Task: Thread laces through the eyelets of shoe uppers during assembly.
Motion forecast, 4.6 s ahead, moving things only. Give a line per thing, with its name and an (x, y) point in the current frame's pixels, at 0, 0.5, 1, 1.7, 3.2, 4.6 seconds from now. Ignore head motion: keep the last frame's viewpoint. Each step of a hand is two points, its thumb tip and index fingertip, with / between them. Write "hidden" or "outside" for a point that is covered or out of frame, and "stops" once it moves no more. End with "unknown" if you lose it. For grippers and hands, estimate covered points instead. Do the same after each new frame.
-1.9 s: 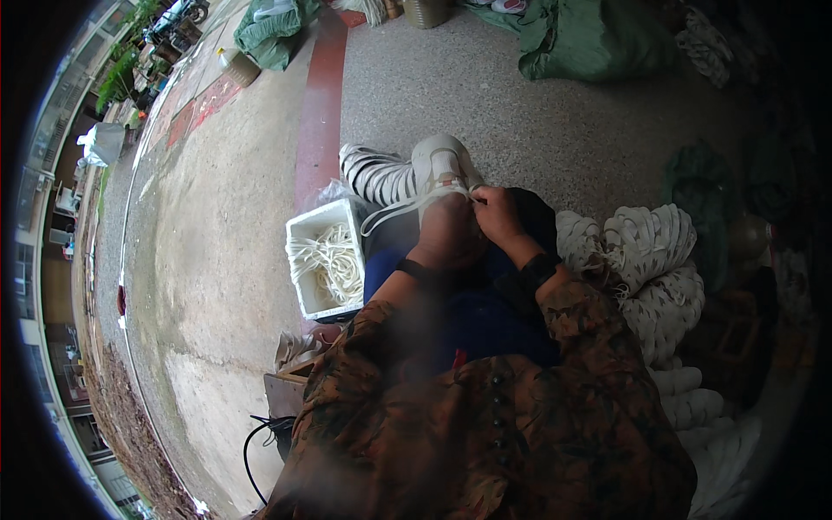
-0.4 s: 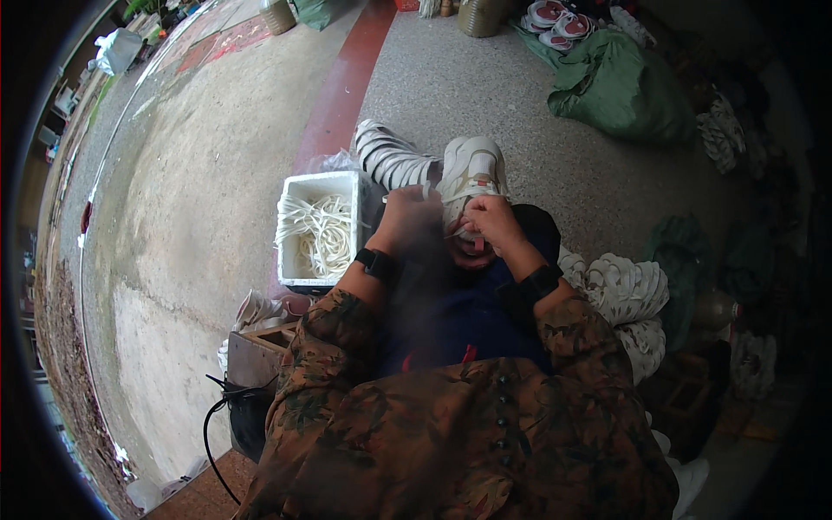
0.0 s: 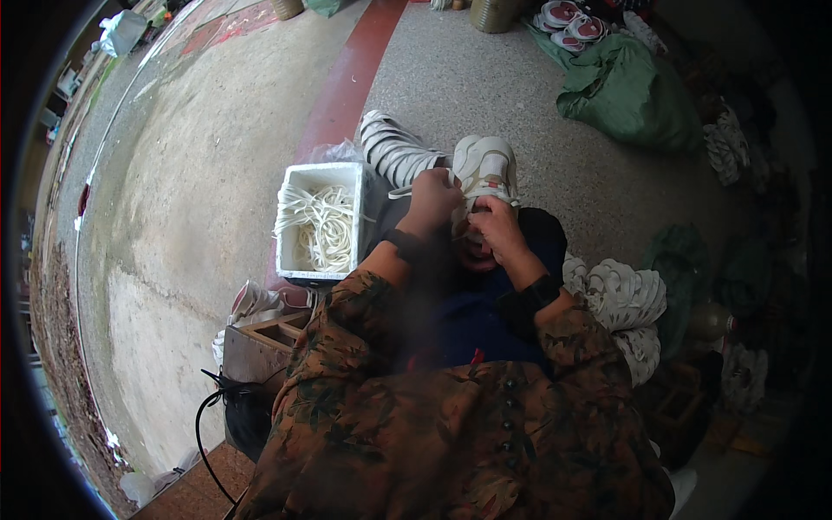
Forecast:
white and pink shoe upper: (486, 198) (494, 179) (485, 169) (490, 195) stops
white shoelace: (465, 188) (486, 182) (479, 179) (480, 212) (491, 197) (489, 193)
left hand: (457, 190)/(454, 186) (472, 187)/(462, 186) (469, 196)/(470, 194) (466, 207)/(462, 201) (470, 212)/(465, 210) (480, 211)/(480, 211)
right hand: (470, 216)/(467, 211) (482, 210)/(476, 199) (474, 198)/(477, 196) (506, 289)/(511, 287) (512, 201)/(509, 212) (502, 206)/(495, 204)

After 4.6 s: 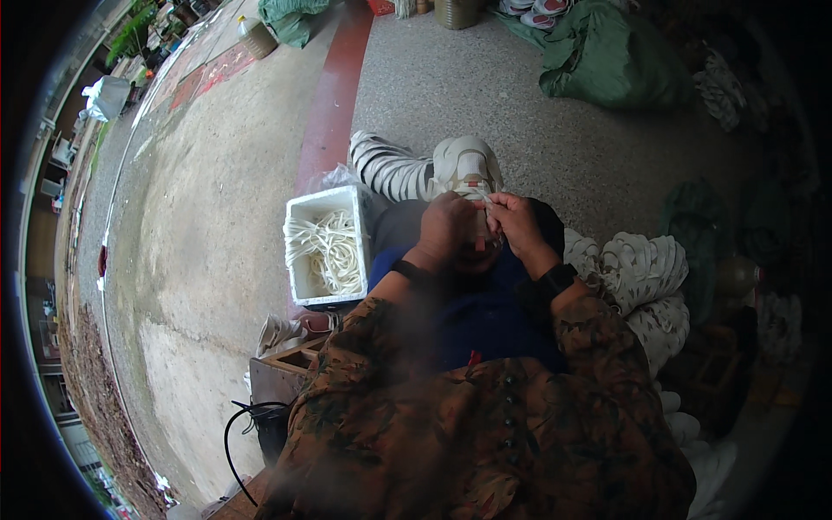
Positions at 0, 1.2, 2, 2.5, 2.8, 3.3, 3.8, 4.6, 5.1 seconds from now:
left hand: (467, 213)/(468, 213) (475, 204)/(474, 202) (466, 216)/(465, 217) (468, 223)/(463, 222) (466, 222)/(463, 222) (454, 205)/(454, 196) (429, 201)/(428, 202) (266, 227)/(270, 234) (436, 206)/(434, 201)
right hand: (487, 204)/(481, 204) (497, 189)/(493, 201) (483, 219)/(486, 223) (481, 209)/(487, 210) (480, 205)/(482, 202) (482, 208)/(482, 206) (479, 215)/(475, 203) (655, 227)/(648, 235) (497, 207)/(502, 199)

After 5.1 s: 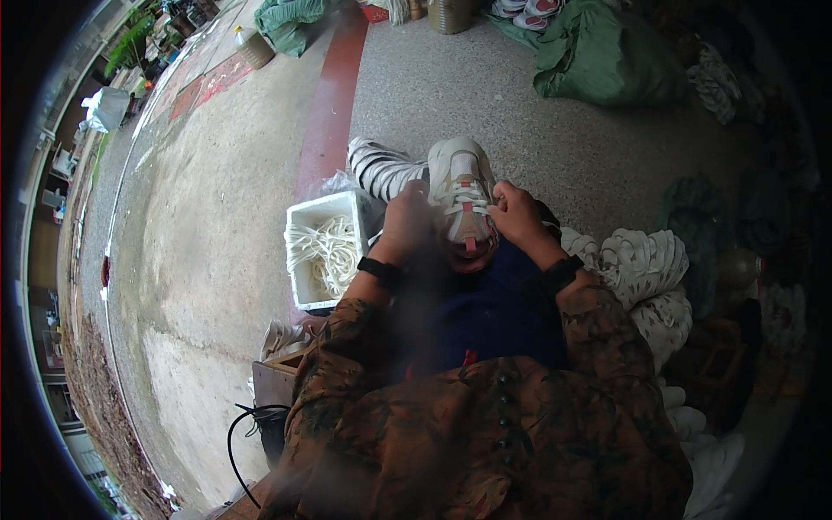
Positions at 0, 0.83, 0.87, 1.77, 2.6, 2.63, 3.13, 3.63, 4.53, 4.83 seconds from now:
left hand: (432, 207)/(431, 202) (449, 194)/(453, 201) (449, 194)/(453, 202) (447, 189)/(454, 200) (452, 198)/(451, 209) (450, 198)/(448, 207) (398, 208)/(395, 201) (450, 216)/(445, 201) (443, 195)/(440, 188) (446, 202)/(444, 197)
right hand: (492, 206)/(497, 199) (483, 196)/(483, 193) (482, 195)/(482, 192) (475, 200)/(484, 201) (481, 177)/(494, 180) (482, 184)/(496, 186) (559, 205)/(564, 201) (481, 216)/(481, 200) (491, 208)/(493, 204) (493, 216)/(481, 207)

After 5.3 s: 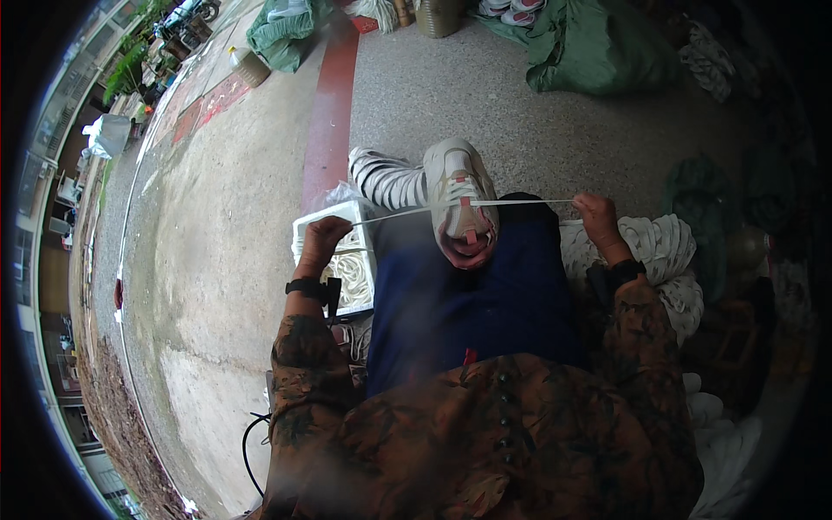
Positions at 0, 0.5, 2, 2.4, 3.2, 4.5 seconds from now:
left hand: (350, 230)/(349, 229) (278, 292)/(275, 295) (433, 212)/(430, 220) (457, 214)/(453, 218) (440, 246)/(435, 250) (449, 214)/(443, 216)
right hand: (576, 204)/(577, 206) (647, 242)/(649, 246) (484, 209)/(488, 209) (482, 209)/(486, 207) (480, 212)/(483, 211) (458, 215)/(454, 212)

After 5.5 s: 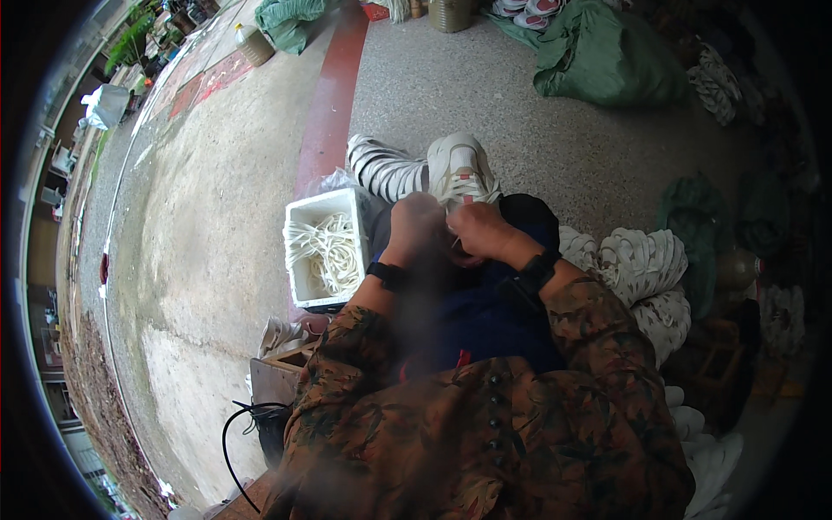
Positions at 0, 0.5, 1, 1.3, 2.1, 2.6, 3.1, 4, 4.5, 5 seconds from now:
white shoelace: (463, 191) (478, 196) (486, 203) (478, 198) (468, 199) (469, 198) (472, 197) stops
left hand: (443, 218)/(437, 220) (461, 202)/(457, 199) (469, 197)/(462, 194) (441, 206)/(437, 206) (312, 251)/(309, 251) (349, 238)/(346, 246) (441, 207)/(438, 215) (443, 209)/(437, 214) (447, 209)/(440, 213) (438, 213)/(438, 216)
right hand: (458, 227)/(462, 227) (517, 208)/(513, 219) (514, 209)/(513, 220) (517, 191)/(518, 199) (603, 224)/(607, 222) (588, 208)/(590, 215) (493, 207)/(500, 209) (493, 215)/(496, 216) (464, 214)/(468, 218) (451, 218)/(452, 215)

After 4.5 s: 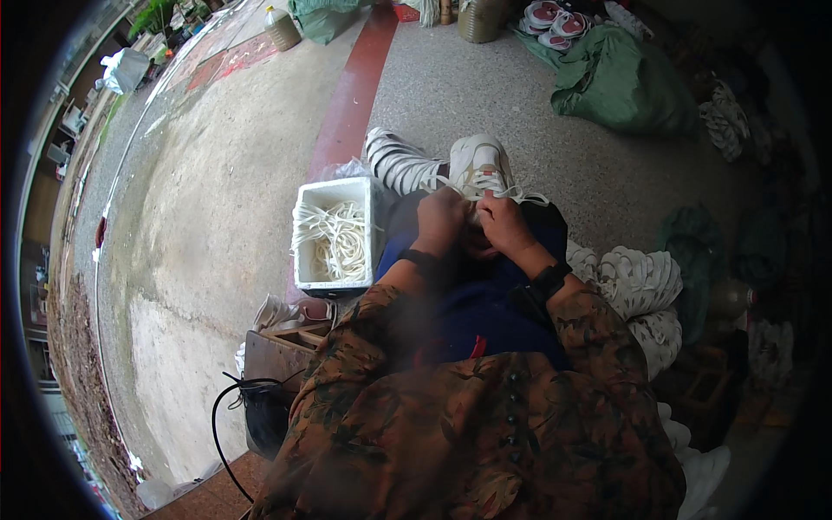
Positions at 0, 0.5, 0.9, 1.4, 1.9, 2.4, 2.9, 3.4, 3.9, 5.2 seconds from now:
white and pink shoe upper: (482, 187) (481, 185) (480, 195) (488, 181) (483, 198) (486, 198) (487, 194) (497, 195) (515, 180) (490, 176)
white shoelace: (490, 191) (489, 190) (489, 198) (504, 194) (490, 206) (485, 205) (496, 181) (511, 190) (527, 154) (499, 141)
white and pink shoe upper: hidden hidden hidden hidden hidden hidden hidden (447, 180) (447, 180) (517, 223)
left hand: (466, 203)/(458, 207) (456, 207)/(455, 210) (461, 207)/(451, 210) (502, 232)/(505, 226) (386, 229)/(382, 230) (402, 230)/(393, 230) (397, 229)/(390, 229) (419, 221)/(414, 222) (428, 224)/(424, 223) (474, 227)/(475, 210)
right hand: (482, 209)/(485, 214) (468, 213)/(470, 210) (499, 237)/(507, 241) (531, 241)/(539, 250) (574, 240)/(576, 253) (492, 262)/(499, 255) (503, 244)/(509, 234) (501, 253)/(500, 247) (534, 215)/(538, 193) (496, 221)/(495, 221)

